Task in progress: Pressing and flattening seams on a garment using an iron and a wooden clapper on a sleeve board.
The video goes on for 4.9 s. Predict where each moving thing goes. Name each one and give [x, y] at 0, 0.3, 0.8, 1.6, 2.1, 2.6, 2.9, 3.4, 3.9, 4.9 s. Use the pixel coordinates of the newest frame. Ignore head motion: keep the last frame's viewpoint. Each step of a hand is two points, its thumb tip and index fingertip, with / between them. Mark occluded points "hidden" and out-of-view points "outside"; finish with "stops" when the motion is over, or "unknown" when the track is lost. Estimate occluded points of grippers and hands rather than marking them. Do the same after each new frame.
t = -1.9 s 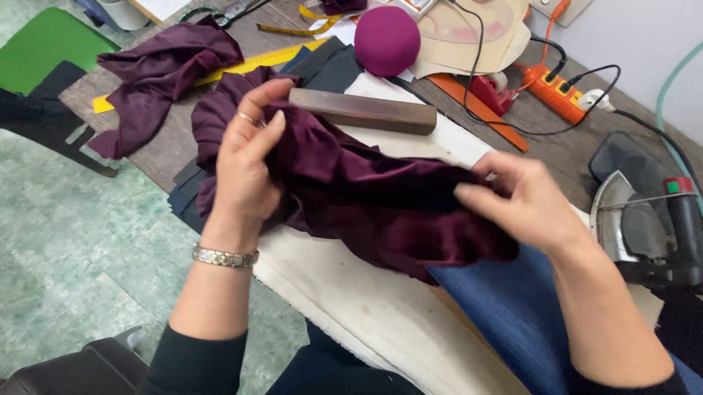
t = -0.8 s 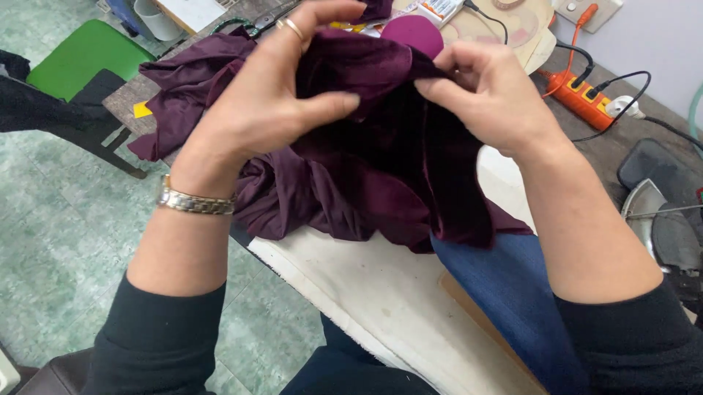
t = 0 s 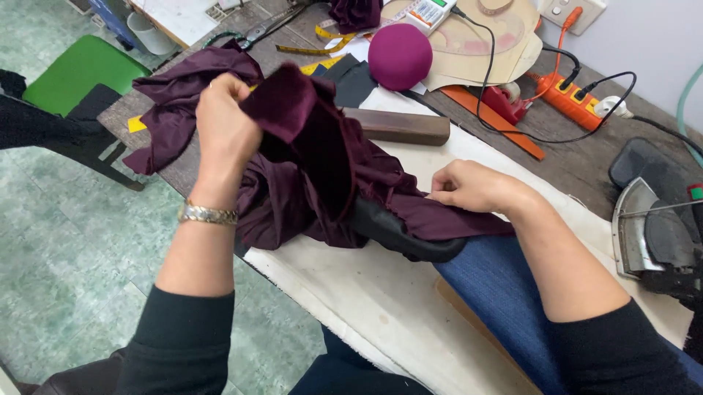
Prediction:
burgundy velvet garment with collar: [324, 176] [322, 155] [350, 180] [374, 202] [373, 223] [376, 210] [372, 214] [378, 221] [381, 213] [379, 214]
left hand: [272, 97]/[250, 104] [276, 40]/[269, 54] [389, 125]/[403, 119] [378, 167]/[374, 208] [423, 204]/[431, 185] [411, 186]/[416, 191] [416, 153]/[420, 159] [450, 156]/[453, 167] [438, 150]/[444, 161] [459, 274]/[442, 264]
right hand: [435, 196]/[434, 205] [416, 211]/[429, 208] [441, 162]/[441, 148] [443, 139]/[438, 122] [486, 177]/[463, 156] [487, 189]/[476, 173] [464, 191]/[451, 171] [436, 196]/[425, 198] [446, 193]/[462, 176] [539, 215]/[528, 208]

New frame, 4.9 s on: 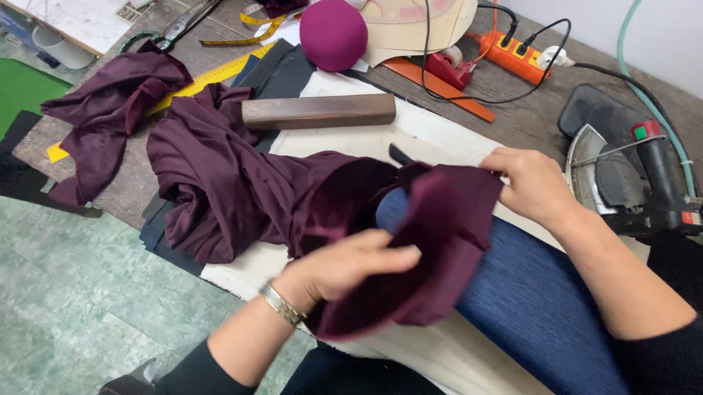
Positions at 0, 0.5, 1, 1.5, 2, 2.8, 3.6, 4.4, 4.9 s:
burgundy velvet garment with collar: [330, 208] [326, 198] [328, 208] [335, 220] [344, 233] [338, 211] [345, 219] [370, 271] [340, 233]
left hand: [411, 259]/[399, 248] [379, 214]/[384, 213] [424, 289]/[420, 275] [419, 294]/[433, 278] [492, 346]/[514, 325] [446, 179]/[422, 177] [375, 251]/[370, 244] [378, 214]/[382, 204] [475, 217]/[406, 188]
right hand: [488, 181]/[477, 176] [484, 198]/[478, 189] [484, 201]/[478, 190] [486, 196]/[471, 184] [534, 217]/[516, 217] [527, 227]/[512, 231] [498, 269]/[494, 266] stops

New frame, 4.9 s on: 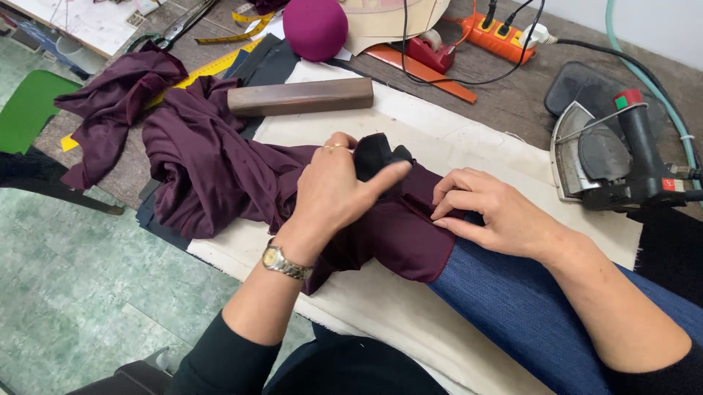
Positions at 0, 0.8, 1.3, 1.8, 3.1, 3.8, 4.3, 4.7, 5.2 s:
left hand: [405, 166]/[352, 148] [396, 197]/[372, 190] [386, 196]/[366, 186] [382, 188]/[361, 188] [383, 189]/[364, 187] [390, 193]/[366, 187] [386, 187]/[365, 187] [387, 191]/[363, 191] [388, 193]/[363, 192]
right hand: [435, 223]/[438, 221] [419, 213]/[415, 213] [418, 217]/[411, 213] [418, 220]/[407, 213] [415, 220]/[404, 210] [422, 206]/[410, 199] [415, 207]/[401, 206] [413, 211]/[397, 205] [411, 215]/[396, 205]

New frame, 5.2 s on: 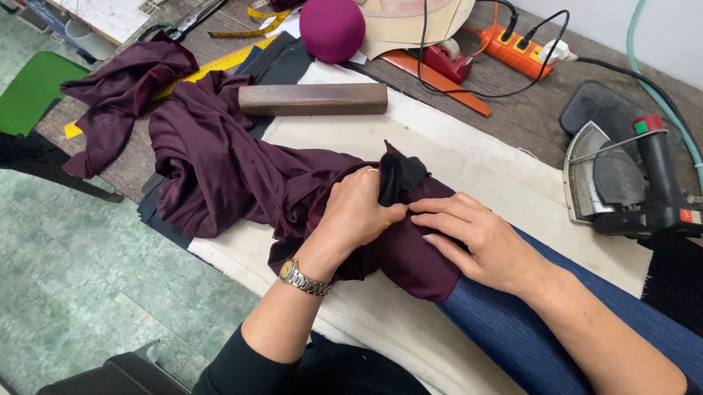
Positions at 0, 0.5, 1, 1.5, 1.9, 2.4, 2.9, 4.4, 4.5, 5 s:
left hand: [400, 207]/[375, 204] [403, 214]/[391, 204] [405, 216]/[402, 202] [424, 222]/[417, 225] [434, 240]/[429, 239] [453, 256]/[441, 225] [457, 282]/[452, 224] [423, 273]/[442, 252] [419, 273]/[445, 250] [410, 276]/[442, 249]
right hand: [426, 234]/[410, 223] [425, 235]/[412, 223] [433, 231]/[419, 226] [443, 222]/[428, 224] [462, 200]/[440, 200] [454, 231]/[446, 212] [479, 240]/[461, 222] [484, 274]/[443, 254] [483, 279]/[445, 257] [477, 277]/[442, 243]

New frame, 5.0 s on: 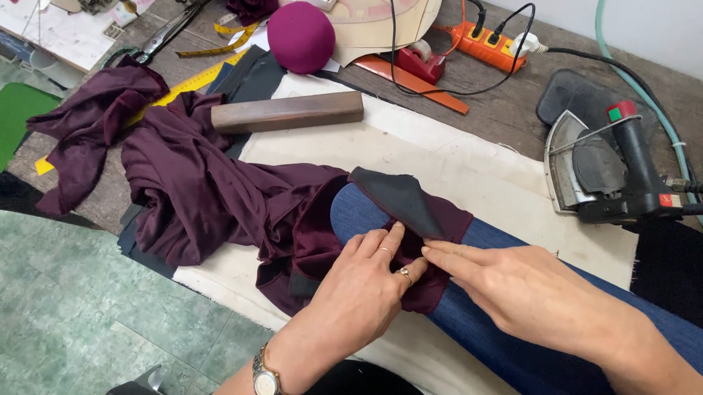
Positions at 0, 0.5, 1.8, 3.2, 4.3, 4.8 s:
burgundy velvet garment with collar: [291, 217] [289, 203] [314, 231] [302, 222] [311, 218] [309, 221]
left hand: [396, 286]/[425, 256] [369, 250]/[403, 238] [395, 146]/[391, 145] [455, 287]/[430, 239] [416, 228]/[413, 230] [427, 252]/[420, 232]
right hand: [460, 283]/[423, 251] [466, 280]/[426, 252] [459, 279]/[426, 253] [460, 248]/[431, 239] [450, 243]/[435, 226] [443, 231]/[438, 232]

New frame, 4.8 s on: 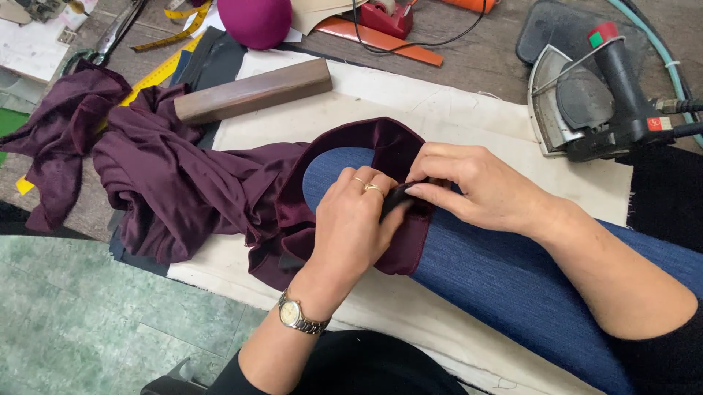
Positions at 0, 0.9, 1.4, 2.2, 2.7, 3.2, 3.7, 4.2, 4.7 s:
burgundy velvet garment with collar: [272, 197] [271, 198] [270, 198] [268, 198] [266, 201] [266, 199] [265, 197] [256, 193] [250, 197]
steel steam iron with black handle: [589, 100] [589, 100] [589, 100] [589, 100] [589, 100] [589, 100] [589, 100] [589, 100] [581, 86]
left hand: [401, 212]/[391, 193] [396, 197]/[391, 196] [398, 204]/[394, 203] [415, 258]/[427, 220] [373, 226]/[371, 199] [415, 247]/[414, 207] [416, 254]/[425, 215] [422, 257]/[426, 210] [420, 253]/[419, 212]
right hand: [410, 187]/[405, 189] [447, 219]/[421, 220] [427, 211]/[410, 189] [450, 200]/[430, 200] [451, 226]/[422, 223] [453, 229]/[423, 226] [656, 71]/[662, 56] [608, 74]/[627, 88] [597, 37]/[605, 65]

